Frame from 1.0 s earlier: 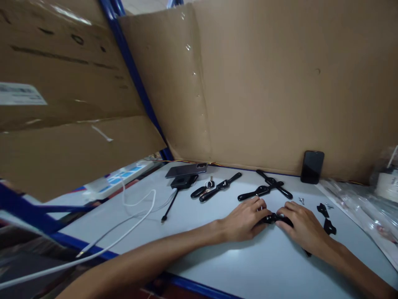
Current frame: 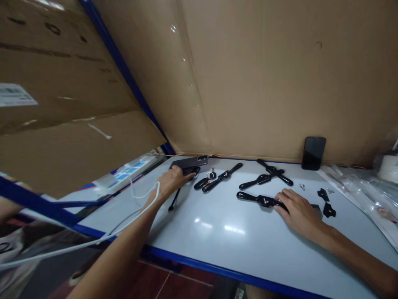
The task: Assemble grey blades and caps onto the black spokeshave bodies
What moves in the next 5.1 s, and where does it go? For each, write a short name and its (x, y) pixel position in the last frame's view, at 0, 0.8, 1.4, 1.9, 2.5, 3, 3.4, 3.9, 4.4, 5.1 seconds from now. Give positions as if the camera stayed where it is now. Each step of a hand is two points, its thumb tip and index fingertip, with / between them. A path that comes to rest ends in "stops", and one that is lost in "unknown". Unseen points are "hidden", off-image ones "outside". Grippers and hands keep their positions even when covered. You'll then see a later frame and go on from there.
black spokeshave: (266, 201) (264, 201) (266, 200) (264, 205) stops
left hand: (198, 173)/(184, 171) (199, 175)/(191, 175) (235, 180)/(233, 179) (256, 203)/(266, 204) (255, 206)/(267, 205) stops
right hand: (277, 204)/(276, 206) (276, 205)/(275, 205) (277, 204)/(277, 204) (273, 208)/(267, 202) (274, 210)/(269, 209) (272, 209)/(268, 204) (271, 205)/(261, 210) (274, 204)/(268, 208) (268, 208)/(266, 212) (266, 209)/(263, 213)

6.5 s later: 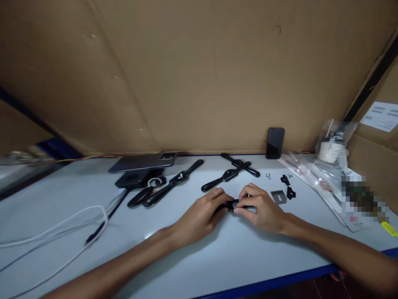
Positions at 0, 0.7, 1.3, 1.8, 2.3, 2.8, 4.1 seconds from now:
black spokeshave: (232, 206) (236, 206) (237, 206) (236, 207) (234, 206) (237, 218) (189, 186)
left hand: (226, 207)/(235, 205) (226, 206)/(237, 204) (225, 206)/(237, 203) (225, 207)/(236, 205) (225, 206)/(235, 205) (236, 234)/(247, 217) (221, 196)/(225, 185)
right hand: (234, 210)/(234, 214) (240, 202)/(236, 204) (245, 207)/(240, 203) (240, 205)/(230, 207) (237, 209)/(233, 207) (257, 173)/(254, 177) (280, 163)/(280, 170)

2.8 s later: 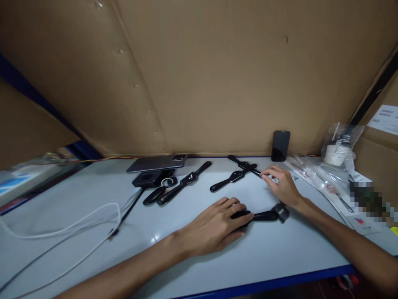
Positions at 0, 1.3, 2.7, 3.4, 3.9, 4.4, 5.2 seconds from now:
black spokeshave: (244, 218) (199, 186) stops
black spokeshave: (236, 176) (238, 177) (247, 209) (249, 217) stops
grey slotted blade: (282, 215) (282, 215) (267, 194) (250, 203) (249, 211) (248, 216) (248, 214)
left hand: (243, 234)/(254, 218) (228, 197)/(232, 186) (237, 215)/(244, 207) (237, 220)/(247, 213) (236, 216)/(239, 217) stops
right hand: (263, 175)/(260, 179) (285, 165)/(286, 173) (265, 192)/(270, 192) (249, 199)/(248, 201) (248, 205)/(244, 205) (248, 218)/(246, 205) (251, 225)/(246, 215)

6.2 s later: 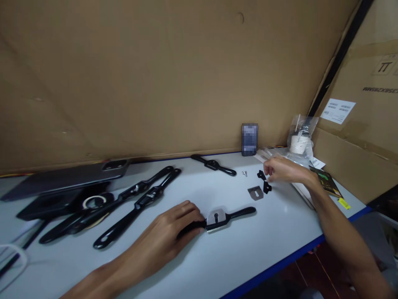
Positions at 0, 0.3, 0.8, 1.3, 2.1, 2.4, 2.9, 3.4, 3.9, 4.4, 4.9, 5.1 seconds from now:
black spokeshave cap: (267, 188) (266, 187) (266, 185) (244, 186) (230, 196) (226, 204) (214, 217) (214, 220) stops
small silver screw: (244, 174) (244, 174) (244, 174) (244, 174) (244, 174) (244, 174) (244, 174) (244, 174) (245, 173) (245, 173) (217, 209) (215, 212)
left hand: (202, 223)/(205, 225) (202, 222)/(206, 225) (202, 223)/(205, 225) (202, 224)/(204, 226) (202, 223)/(206, 225) (202, 223)/(205, 225) (203, 223)/(206, 225) (202, 224)/(206, 224) (201, 224)/(210, 217) (201, 224)/(217, 212) (201, 225)/(217, 221) (202, 225)/(217, 220)
right hand: (269, 181)/(266, 178) (260, 193)/(274, 189) (267, 191)/(267, 186) (244, 185)/(247, 182) (229, 193)/(224, 189) (226, 200)/(212, 200) (214, 210)/(209, 200) (214, 210)/(203, 212) (241, 171)/(234, 174) (246, 173)/(243, 177) (216, 206)/(216, 210) (215, 209)/(213, 216)

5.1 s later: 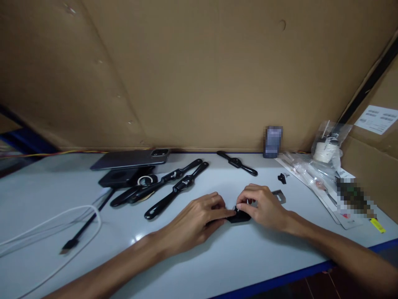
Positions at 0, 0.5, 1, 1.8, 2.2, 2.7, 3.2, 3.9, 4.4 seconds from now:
left hand: (225, 217)/(239, 215) (224, 216)/(229, 219) stops
right hand: (237, 205)/(236, 211) (236, 206)/(234, 212) (238, 207)/(233, 202) (234, 206)/(244, 215) (239, 210)/(234, 202) (236, 206)/(248, 217) (239, 208)/(238, 214) stops

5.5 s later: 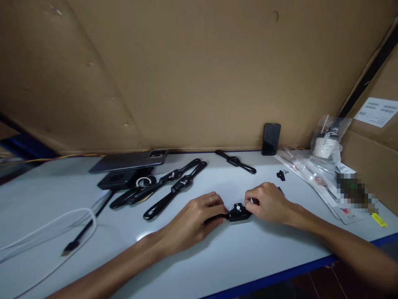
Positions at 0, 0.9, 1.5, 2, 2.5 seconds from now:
right hand: (250, 203)/(247, 210) (244, 203)/(234, 209) (249, 202)/(233, 206) (251, 206)/(238, 214) (246, 202)/(235, 204)

